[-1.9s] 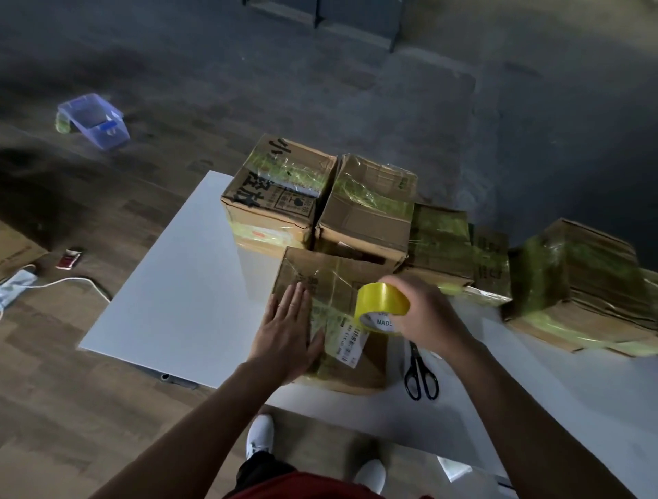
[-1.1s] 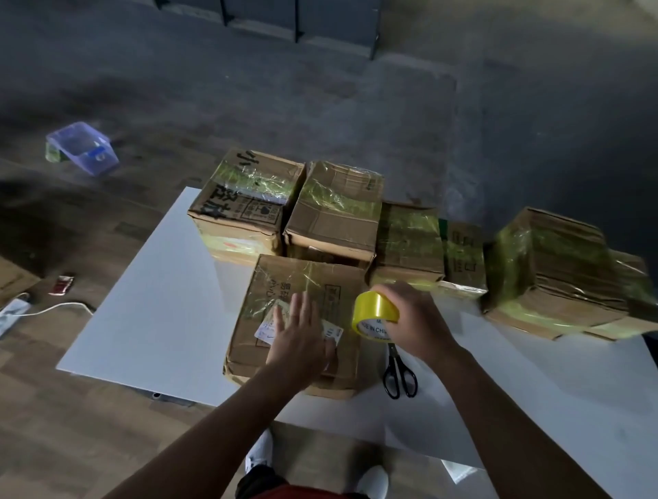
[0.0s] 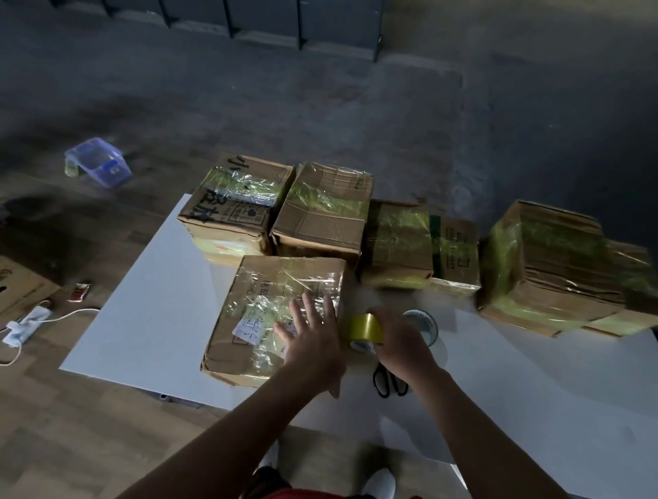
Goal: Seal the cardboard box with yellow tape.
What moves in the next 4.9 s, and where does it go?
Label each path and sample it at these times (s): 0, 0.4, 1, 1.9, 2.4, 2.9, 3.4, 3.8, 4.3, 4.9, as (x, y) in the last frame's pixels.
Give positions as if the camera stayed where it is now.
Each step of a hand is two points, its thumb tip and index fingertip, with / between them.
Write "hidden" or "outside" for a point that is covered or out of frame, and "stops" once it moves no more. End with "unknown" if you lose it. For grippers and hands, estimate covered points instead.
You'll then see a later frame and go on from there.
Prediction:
cardboard box with white shipping label: (278, 321) (280, 314) (255, 316) (250, 309) (239, 309) (248, 310) (272, 316) (283, 322) (296, 322) (295, 324)
yellow tape roll: (367, 331) (339, 285) (313, 280) (314, 293) (294, 299) (311, 292) (283, 282) (250, 297) (315, 308) (317, 308)
left hand: (344, 345)/(322, 293) (301, 303)/(276, 260) (263, 305)/(268, 265) (253, 310)/(242, 261) (294, 314)/(241, 264) (290, 308)/(260, 268) (245, 308)/(237, 276) (245, 331)/(237, 285) (255, 335)/(238, 300) (305, 361)/(275, 307)
right hand: (372, 340)/(369, 311) (345, 283)/(341, 255) (328, 282)/(326, 257) (317, 292)/(306, 261) (300, 301)/(293, 276) (319, 296)/(309, 265) (299, 287)/(289, 254) (264, 305)/(256, 271) (324, 310)/(316, 281) (330, 312)/(319, 281)

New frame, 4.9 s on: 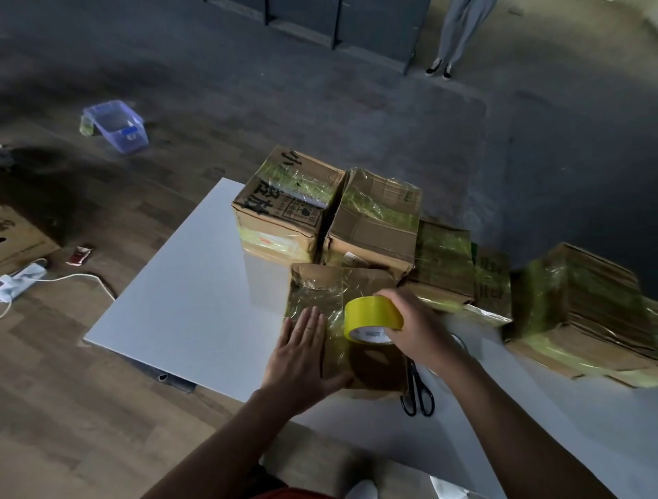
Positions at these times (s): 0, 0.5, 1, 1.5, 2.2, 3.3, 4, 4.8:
cardboard box with white shipping label: (342, 331) (339, 330) (324, 330) (323, 330) (319, 326) (305, 313) (322, 325) (314, 326)
yellow tape roll: (372, 320) (395, 320) (395, 329) (397, 332) (404, 353) (373, 384) (373, 384) (345, 401)
black-handled scissors: (414, 384) (414, 384) (414, 384) (414, 384) (414, 384) (414, 384) (410, 382) (398, 358)
left hand: (351, 371)/(322, 311) (368, 375)/(341, 312) (350, 390)/(334, 322) (383, 370)/(364, 310) (376, 361)/(353, 312) (352, 374)/(355, 326) (330, 381)/(356, 332) (339, 385)/(325, 386)
right hand: (381, 325)/(375, 293) (397, 326)/(387, 294) (405, 338)/(396, 304) (406, 342)/(408, 305) (405, 365)/(412, 342) (418, 354)/(415, 353) (410, 387)/(416, 388) (403, 367)/(390, 357)

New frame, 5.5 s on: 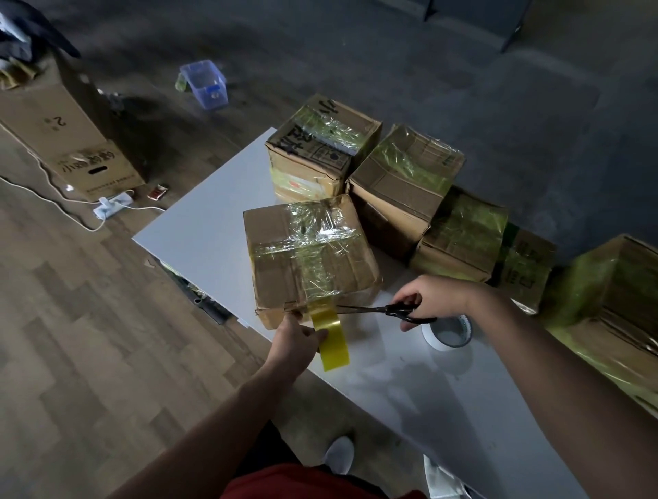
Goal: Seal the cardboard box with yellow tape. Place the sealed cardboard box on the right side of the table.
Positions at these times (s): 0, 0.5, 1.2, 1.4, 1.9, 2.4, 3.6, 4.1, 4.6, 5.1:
cardboard box with white shipping label: (308, 259) (308, 259) (308, 259) (308, 259) (308, 259) (308, 259) (308, 259) (302, 252) (296, 251) (304, 275)
yellow tape roll: (331, 343) (332, 343) (332, 342) (332, 342) (331, 343) (330, 346) (378, 341) stops
black-handled scissors: (387, 310) (368, 305) (360, 303) (361, 302) (362, 304) (367, 305) hidden hidden (437, 370) (437, 370)
left hand: (325, 330)/(306, 322) (326, 333)/(311, 328) (327, 335)/(310, 325) (326, 335)/(310, 324) (327, 335)/(308, 324) (328, 343)/(289, 299) (355, 335)/(362, 328) (350, 281)/(357, 284) (309, 252)/(307, 192) (305, 254)/(279, 228)
right hand: (397, 329)/(390, 314) (374, 319)/(366, 308) (368, 316)/(361, 304) (369, 315)/(362, 303) (367, 317)/(360, 305) (372, 322)/(364, 308) unknown

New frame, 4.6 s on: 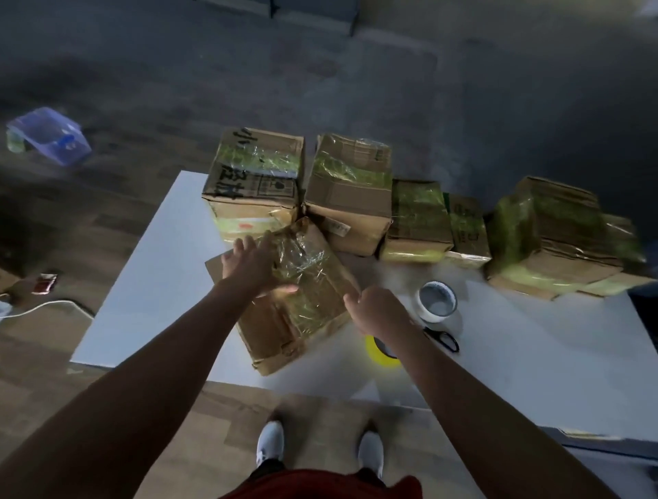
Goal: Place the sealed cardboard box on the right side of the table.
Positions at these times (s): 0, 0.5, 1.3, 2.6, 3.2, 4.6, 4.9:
cardboard box with white shipping label: (285, 294) (303, 314) (306, 313) (320, 301) (324, 290) (340, 284) (345, 288)
left hand: (297, 290)/(267, 232) (296, 294)/(252, 278) (282, 295)/(275, 313) (271, 272)/(284, 289) (298, 250)/(291, 281) (320, 282)/(314, 262) (316, 262)/(308, 272)
right hand: (349, 295)/(358, 314) (307, 282)/(351, 255) (346, 291)/(347, 305) (368, 286)/(378, 302) (337, 255)/(345, 279) (357, 241)/(400, 238) (364, 247)/(394, 241)

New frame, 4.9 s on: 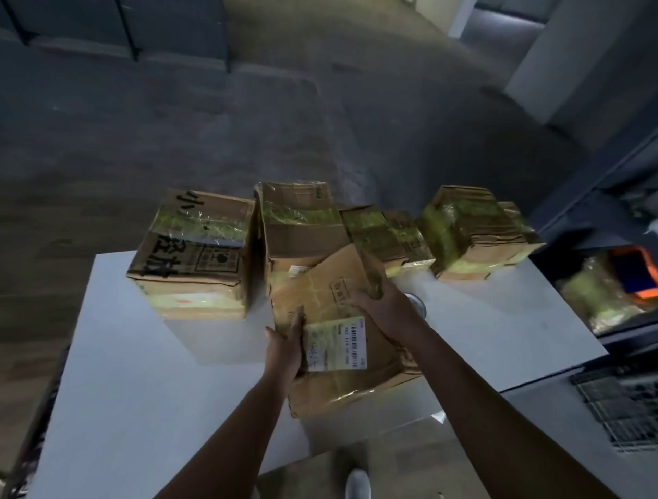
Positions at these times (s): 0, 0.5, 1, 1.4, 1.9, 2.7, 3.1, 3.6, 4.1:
cardboard box with white shipping label: (339, 331) (345, 334) (347, 338) (345, 339) (293, 360) (172, 395) (167, 393) (131, 399) (68, 392)
taped cardboard box with large black Chinese characters: (195, 252) (195, 252) (195, 252) (195, 252) (195, 252) (195, 252) (199, 243) (220, 245) (218, 247)
left hand: (300, 314)/(289, 326) (303, 327)/(314, 352) (292, 330)/(304, 356) (311, 295)/(319, 317) (235, 362)/(249, 360) (126, 387)/(116, 402) (240, 434)/(215, 358) (194, 403)/(183, 357) (174, 427)/(170, 358)
right hand: (350, 289)/(369, 273) (365, 289)/(368, 280) (381, 289)/(371, 297) (340, 297)/(359, 311) (309, 321)/(307, 297) (217, 358)/(247, 376) (202, 289)/(206, 261) (245, 274)/(226, 249) (250, 275)/(226, 254)

